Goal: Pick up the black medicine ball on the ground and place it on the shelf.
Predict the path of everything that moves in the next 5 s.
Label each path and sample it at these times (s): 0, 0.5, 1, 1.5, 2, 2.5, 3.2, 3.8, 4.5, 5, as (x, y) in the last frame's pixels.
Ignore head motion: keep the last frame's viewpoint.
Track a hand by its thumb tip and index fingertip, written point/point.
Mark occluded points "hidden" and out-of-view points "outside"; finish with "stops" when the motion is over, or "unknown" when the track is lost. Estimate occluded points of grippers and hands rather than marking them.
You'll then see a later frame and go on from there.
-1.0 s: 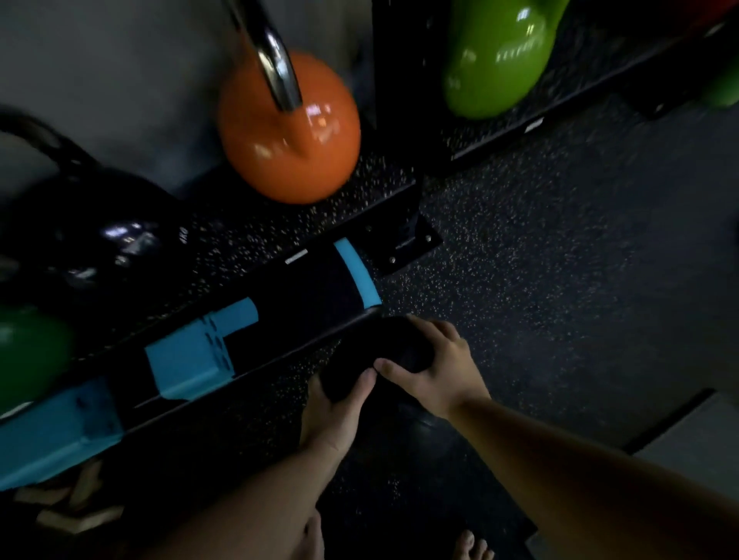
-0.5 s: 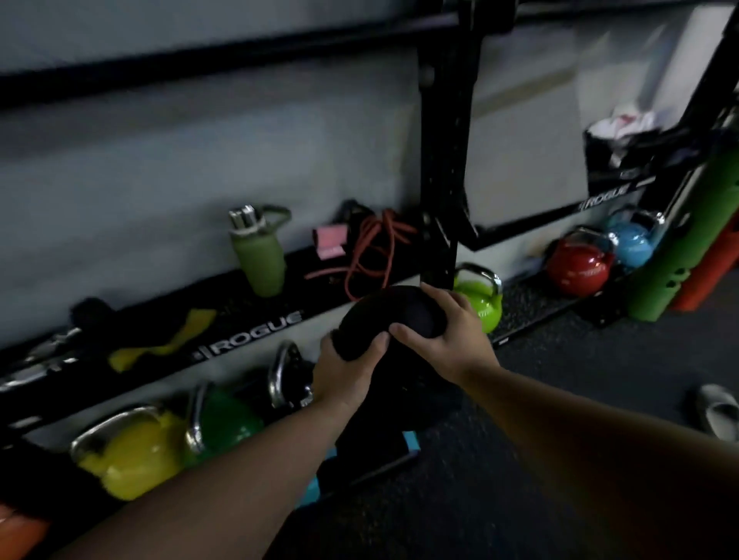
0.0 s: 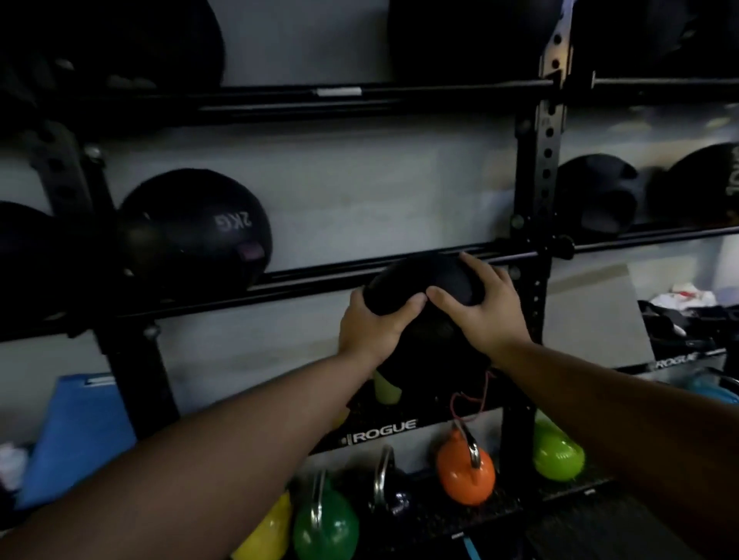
small black medicine ball: (424, 316) (339, 215) (315, 244) stops
left hand: (423, 297)/(382, 289) (338, 192)/(303, 165) (323, 218)/(315, 196) (327, 245)/(317, 213) (343, 292)/(335, 271) outside/(679, 226) unknown
right hand: (432, 289)/(459, 252) (347, 187)/(369, 166) (319, 199)/(318, 194) (315, 226)/(319, 207) (422, 239)/(437, 219) outside unknown

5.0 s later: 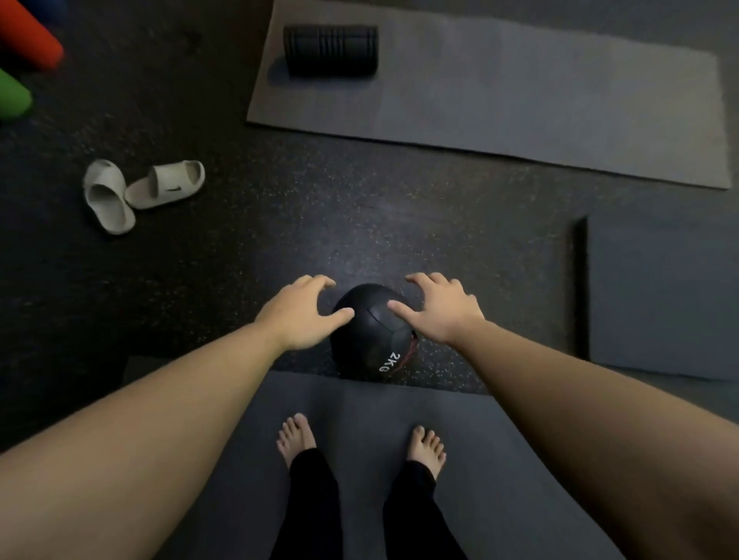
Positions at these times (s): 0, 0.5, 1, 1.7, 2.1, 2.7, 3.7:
black 2KG medicine ball with seams: (374, 330) (374, 329) (326, 306) hidden hidden hidden hidden
left hand: (353, 309)/(332, 281) (354, 299)/(339, 302) (305, 278)/(294, 276) unknown
right hand: (388, 300)/(409, 278) (370, 299)/(388, 282) (329, 286)/(350, 259) unknown

